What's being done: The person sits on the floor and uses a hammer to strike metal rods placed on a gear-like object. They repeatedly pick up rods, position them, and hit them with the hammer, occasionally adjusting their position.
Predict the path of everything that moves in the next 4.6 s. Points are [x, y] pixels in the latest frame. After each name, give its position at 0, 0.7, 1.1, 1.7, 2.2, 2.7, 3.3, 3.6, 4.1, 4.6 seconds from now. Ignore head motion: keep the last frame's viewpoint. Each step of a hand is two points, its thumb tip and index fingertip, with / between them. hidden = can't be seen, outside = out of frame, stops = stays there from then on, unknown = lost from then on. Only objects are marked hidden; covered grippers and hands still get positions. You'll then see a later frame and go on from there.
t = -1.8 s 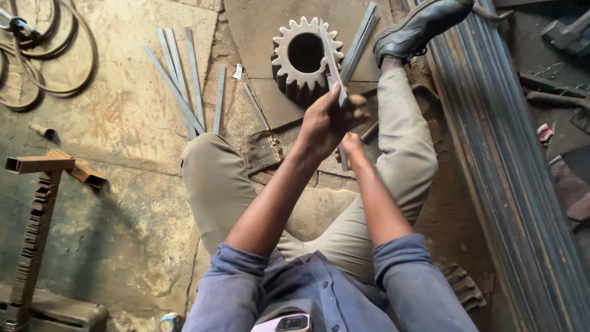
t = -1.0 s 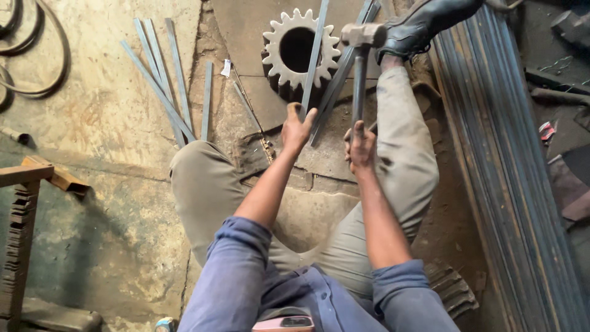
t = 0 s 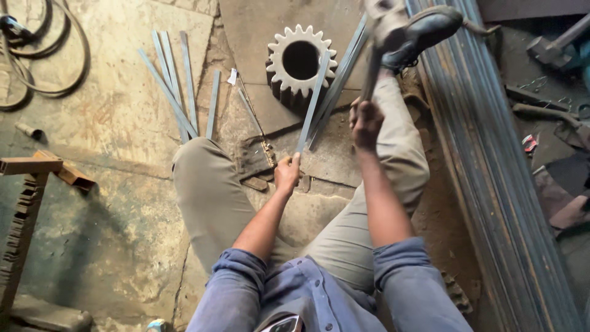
metal-handled hammer: [375, 60] [384, 19] [346, 89] [360, 91] [424, 17] [347, 85] [349, 86] [346, 87] [351, 96] [416, 56]
flat steel strip: [313, 103] [309, 110] [311, 105] [329, 79] [313, 101] [309, 102] [345, 80] [343, 80] [322, 90] [320, 54]
left hand: [298, 155]/[298, 166] [296, 160]/[297, 174] [298, 155]/[297, 162] [307, 138]/[310, 150] [296, 156]/[295, 167] [297, 158]/[302, 168] [345, 105]/[362, 110] [342, 103]/[360, 109] [322, 120]/[334, 129] [310, 106]/[308, 123]
right hand: [363, 103]/[355, 107] [371, 68]/[359, 67] [349, 117]/[346, 128] [363, 116]/[352, 127] [403, 67]/[386, 56] [350, 112]/[346, 125] [349, 121]/[351, 120] [348, 123]/[347, 124] [354, 122]/[348, 131] [384, 116]/[377, 103]

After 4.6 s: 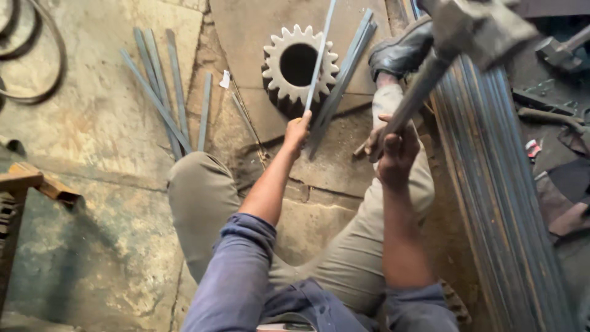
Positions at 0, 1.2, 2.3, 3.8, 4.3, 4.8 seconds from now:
metal-handled hammer: [429, 76] [347, 95] [345, 101] [357, 86] [346, 101] [352, 100]
flat steel strip: [320, 55] [309, 99] [318, 95] [314, 117] [333, 88] [317, 101]
left hand: [309, 111]/[307, 128] [301, 163]/[305, 177] [317, 119]/[320, 132] [296, 166]/[296, 173] [314, 112]/[324, 122] [303, 164]/[310, 173]
right hand: [391, 141]/[383, 123] [351, 126]/[348, 130] [348, 126]/[341, 146] [356, 118]/[353, 132] [349, 125]/[346, 141] [354, 122]/[347, 139]

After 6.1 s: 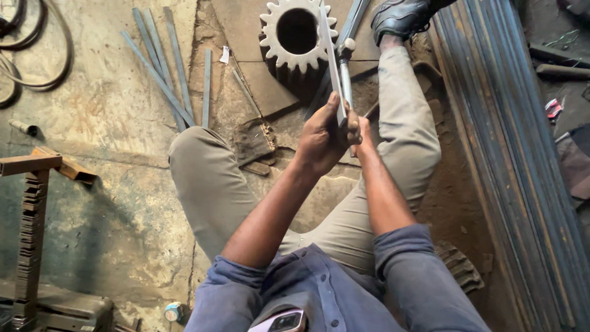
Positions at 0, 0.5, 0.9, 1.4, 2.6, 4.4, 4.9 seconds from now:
metal-handled hammer: [347, 83] [354, 67] [353, 56] [341, 65] [340, 96] hidden hidden
flat steel strip: [332, 63] [331, 53] [315, 67] [313, 63] [322, 2] hidden hidden
left hand: [331, 96]/[346, 107] [330, 79]/[346, 93] [309, 118]/[315, 130] [300, 127]/[304, 138] [321, 17]/[335, 26] unknown
right hand: [352, 110]/[345, 119] [354, 111]/[349, 117] [357, 100]/[349, 111] [348, 96]/[347, 110] [345, 104]/[336, 120] unknown

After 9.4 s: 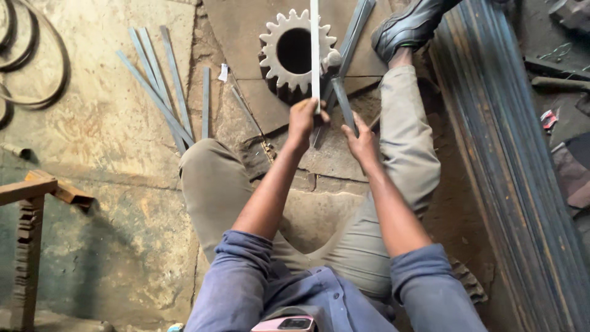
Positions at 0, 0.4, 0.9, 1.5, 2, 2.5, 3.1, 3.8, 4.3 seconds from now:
metal-handled hammer: [344, 101] [345, 112] [343, 116] [346, 105] [362, 67] [367, 40] [341, 86] [347, 101] [351, 100]
flat steel strip: [315, 51] [326, 21] [323, 11] [309, 41] [318, 43] [316, 54] [308, 54] [336, 2] [336, 21]
left hand: [315, 97]/[324, 103] [327, 43]/[339, 48] [323, 33]/[341, 35] [311, 89]/[316, 101] [304, 102]/[300, 111] [296, 131]/[295, 135] [303, 123]/[301, 130] [339, 32]/[353, 33] [331, 43]/[346, 46]
right hand: [343, 126]/[353, 108] [345, 145]/[350, 125] [344, 145]/[349, 125] [354, 137]/[348, 153] [360, 121]/[354, 130] [366, 100]/[361, 109] [351, 118]/[350, 136] [354, 120]/[350, 138] [364, 116]/[350, 138]

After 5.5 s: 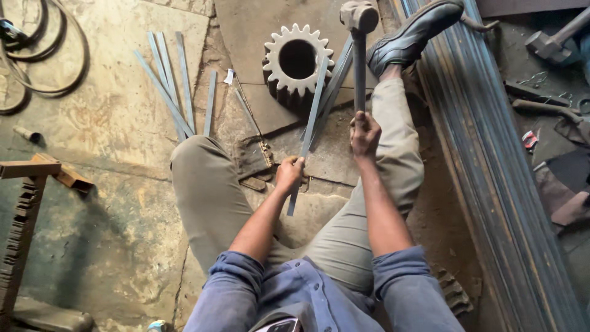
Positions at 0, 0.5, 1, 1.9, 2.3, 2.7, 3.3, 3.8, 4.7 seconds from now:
metal-handled hammer: [360, 65] [351, 98] [353, 109] [357, 128] [356, 127] [358, 124] [364, 134] [361, 134] [369, 121]
flat steel strip: [309, 131] [307, 130] [347, 86] stops
left hand: [303, 159]/[303, 166] [304, 153]/[304, 160] [320, 126]/[314, 116] [226, 129]/[231, 132] [248, 143]/[243, 144] [255, 192]/[245, 195] [232, 154]/[252, 142] [269, 170]/[294, 169] [208, 178]/[194, 172]
right hand: [358, 114]/[352, 126] [356, 124]/[350, 142] [352, 129]/[349, 145] [339, 137]/[344, 142] [346, 141]/[347, 142] [352, 141]/[356, 131] [372, 134]/[366, 128] [374, 136]/[366, 131] [415, 113]/[386, 121]

